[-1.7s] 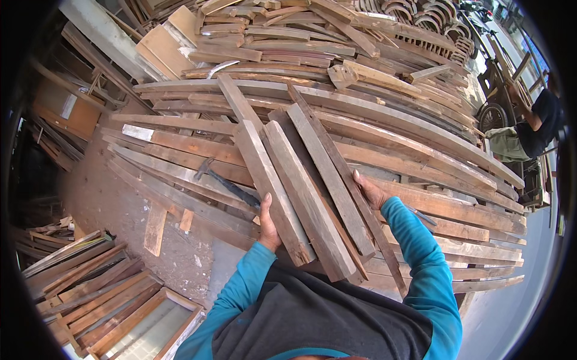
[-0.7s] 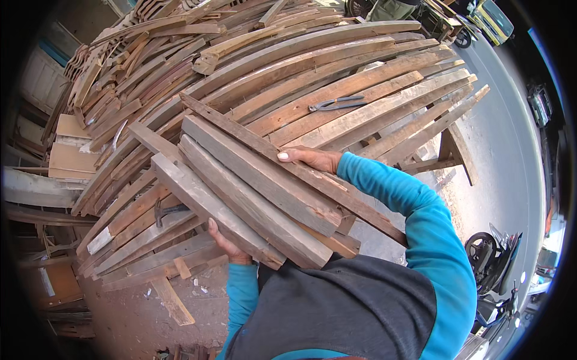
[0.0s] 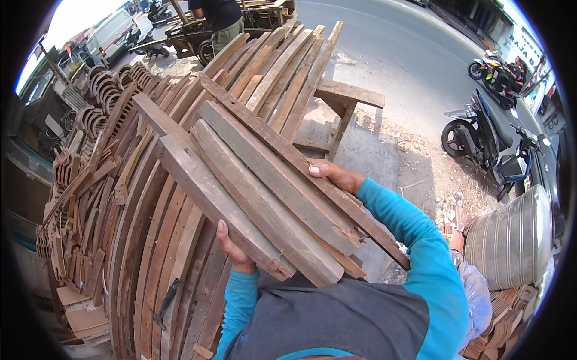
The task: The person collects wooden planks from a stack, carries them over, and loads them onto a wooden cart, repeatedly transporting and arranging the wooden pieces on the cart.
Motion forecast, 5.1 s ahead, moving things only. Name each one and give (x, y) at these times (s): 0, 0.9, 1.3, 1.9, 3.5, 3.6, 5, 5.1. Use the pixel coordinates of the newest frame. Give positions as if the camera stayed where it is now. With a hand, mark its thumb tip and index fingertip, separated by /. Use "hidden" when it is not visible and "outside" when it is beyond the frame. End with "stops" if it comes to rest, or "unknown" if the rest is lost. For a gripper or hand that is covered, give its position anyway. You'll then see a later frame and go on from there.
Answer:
bundle of wooden planks: (261, 184) (368, 224) (386, 234) (379, 282) (487, 180) (490, 171) (407, 22) (398, 16)
left hand: (216, 224)/(231, 204) (284, 229)/(315, 210) (328, 248)/(343, 225) (319, 297)/(341, 273) (461, 159)/(463, 164) (462, 152)/(464, 158) (402, 22)/(404, 26) (393, 17)/(395, 21)
right hand: (311, 173)/(290, 170) (433, 233)/(422, 231) (450, 240)/(439, 236) (432, 298)/(421, 288) (501, 199)/(491, 190) (502, 191)/(492, 183) (424, 23)/(416, 27) (415, 16)/(407, 21)

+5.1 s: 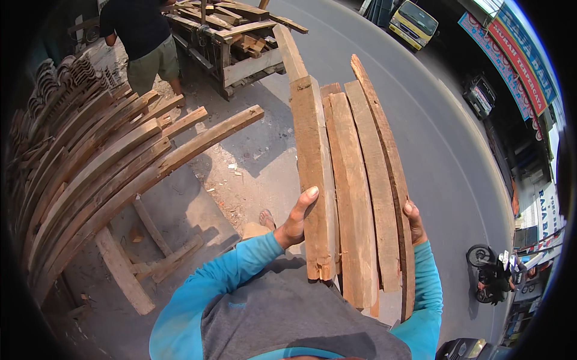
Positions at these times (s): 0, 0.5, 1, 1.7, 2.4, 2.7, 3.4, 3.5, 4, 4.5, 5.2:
bundle of wooden planks: (352, 180) (336, 77) (324, 38) (281, 5) outside (241, 5) hidden hidden hidden hidden hidden
short flat brown board: hidden hidden hidden hidden hidden (222, 23) (231, 16) (240, 16) (275, 68) (243, 70) (245, 81)
left hand: (311, 189)/(333, 186) (310, 75)/(324, 80) (309, 41)/(317, 46) (268, 8)/(278, 12) outside/(229, 6) (227, 21)/(214, 26) (233, 15)/(231, 19) (246, 18)/(242, 22) (286, 69)/(282, 79) (250, 72)/(247, 79) (247, 80)/(243, 86)
right hand: (407, 204)/(386, 191) (378, 82)/(363, 87) (355, 39)/(342, 45) (311, 6)/(304, 13) outside (254, 7)/(254, 8) (258, 19)/(258, 23) (265, 23)/(260, 28) (296, 73)/(294, 83) (277, 68)/(278, 76) (271, 69)/(274, 77)

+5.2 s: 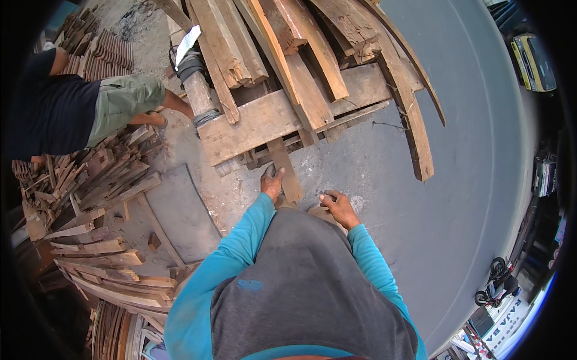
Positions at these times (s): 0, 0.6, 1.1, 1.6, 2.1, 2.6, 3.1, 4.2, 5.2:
short flat brown board: (280, 160) (278, 150) (271, 133) (288, 138) (289, 140) (292, 141) (299, 144) (292, 154) (292, 154)
short weathered plank: (347, 22) (347, 22) (347, 22) (347, 22) (347, 22) (347, 22) (347, 22) outside outside
left hand: (281, 169)/(275, 166) (281, 159)/(271, 165) (289, 151)/(267, 145) (285, 139)/(272, 140) (269, 147)/(271, 153) (272, 168)/(288, 160) (272, 161)/(287, 155) (182, 163)/(183, 158) (223, 129)/(216, 127)
right hand: (321, 197)/(324, 193) (335, 209)/(339, 202) (348, 219)/(350, 212) (349, 212)/(352, 206) (344, 217)/(349, 211) (348, 216)/(352, 210) (348, 210)/(353, 203) (331, 35)/outside unknown

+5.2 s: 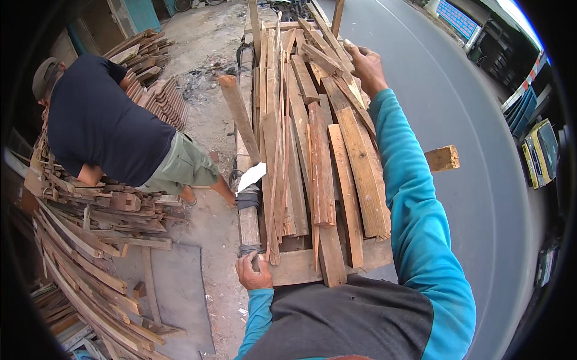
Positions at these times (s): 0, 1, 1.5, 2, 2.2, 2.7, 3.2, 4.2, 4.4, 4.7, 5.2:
reddish wooden beam: (321, 164) (317, 165) (327, 201) (333, 203) stops
long dark wooden plank: (401, 222) (401, 222) (401, 222) (401, 222) (384, 198) (388, 171) (389, 175) (385, 192) (385, 190) (387, 187) (388, 182)
pale yellow wooden beam: (362, 171) (358, 172) (364, 184) stops
left hand: (260, 258)/(255, 254) (326, 214)/(307, 189) (340, 255)/(327, 230) (345, 258)/(333, 234) (328, 264)/(311, 247) (277, 234)/(267, 222) (323, 242)/(306, 226) (292, 267)/(281, 258) (290, 267)/(279, 259) (293, 268)/(282, 259) (296, 270)/(285, 259)
right hand: (346, 48)/(348, 54) (366, 228)/(382, 205) (372, 251)/(384, 226) (376, 242)/(386, 223) (401, 235)/(410, 222) (417, 237)/(419, 234) (408, 254)/(412, 246) (408, 264)/(404, 266) (409, 261)/(409, 256) (400, 261)/(404, 257) (396, 273)/(408, 260)

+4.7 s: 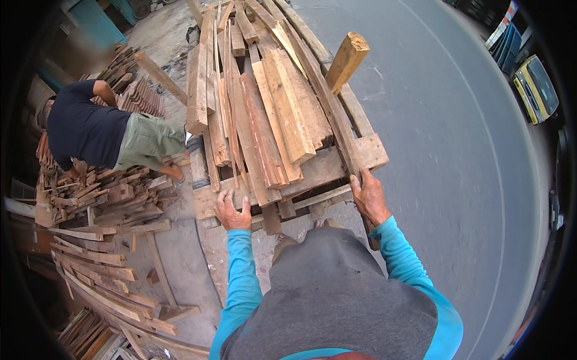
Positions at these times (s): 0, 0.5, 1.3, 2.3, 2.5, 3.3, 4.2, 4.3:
long dark wooden plank: (332, 108) (323, 103) (327, 103) (333, 115) (334, 134) (346, 144) stops
left hand: (245, 200)/(232, 191) (248, 202)/(234, 191) (248, 201)/(234, 190) (244, 200)/(232, 190) (246, 199)/(233, 188) (277, 190)/(255, 171) (271, 194)/(257, 174) (272, 195)/(257, 175)
right hand: (352, 177)/(358, 173) (351, 191)/(362, 174) (360, 199)/(371, 188) (358, 218)/(371, 199) (357, 229)/(371, 209) (323, 193)/(334, 165) (297, 153)/(317, 133) (299, 155)/(319, 137)

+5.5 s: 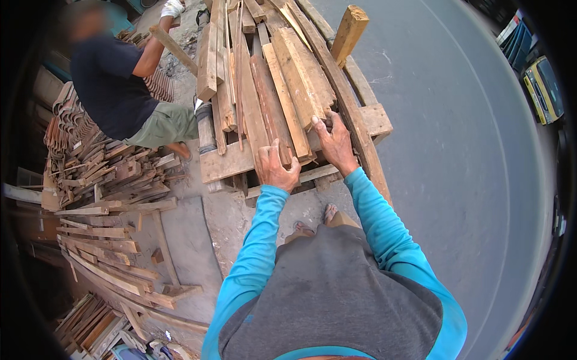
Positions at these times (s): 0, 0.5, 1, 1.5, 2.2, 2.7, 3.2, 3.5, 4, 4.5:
long dark wooden plank: (343, 97) (343, 97) (343, 97) (343, 97) (330, 70) (340, 74) (344, 72) (343, 70) (338, 63) (343, 64)
pale yellow wooden beam: (298, 79) (299, 91) stops
left hand: (291, 159)/(276, 140) (286, 153)/(274, 139) (286, 154)/(275, 140) (245, 142)/(232, 136) (255, 114)/(245, 110) (240, 106)/(235, 103) (263, 119)/(247, 111) (265, 124)/(244, 118) (263, 134)/(243, 128) (241, 158)/(230, 159)
right hand: (315, 121)/(326, 114) (313, 138)/(324, 131) (315, 133)/(319, 121) (325, 145)/(330, 134) (372, 165)/(379, 153) (371, 165)/(373, 157) stops

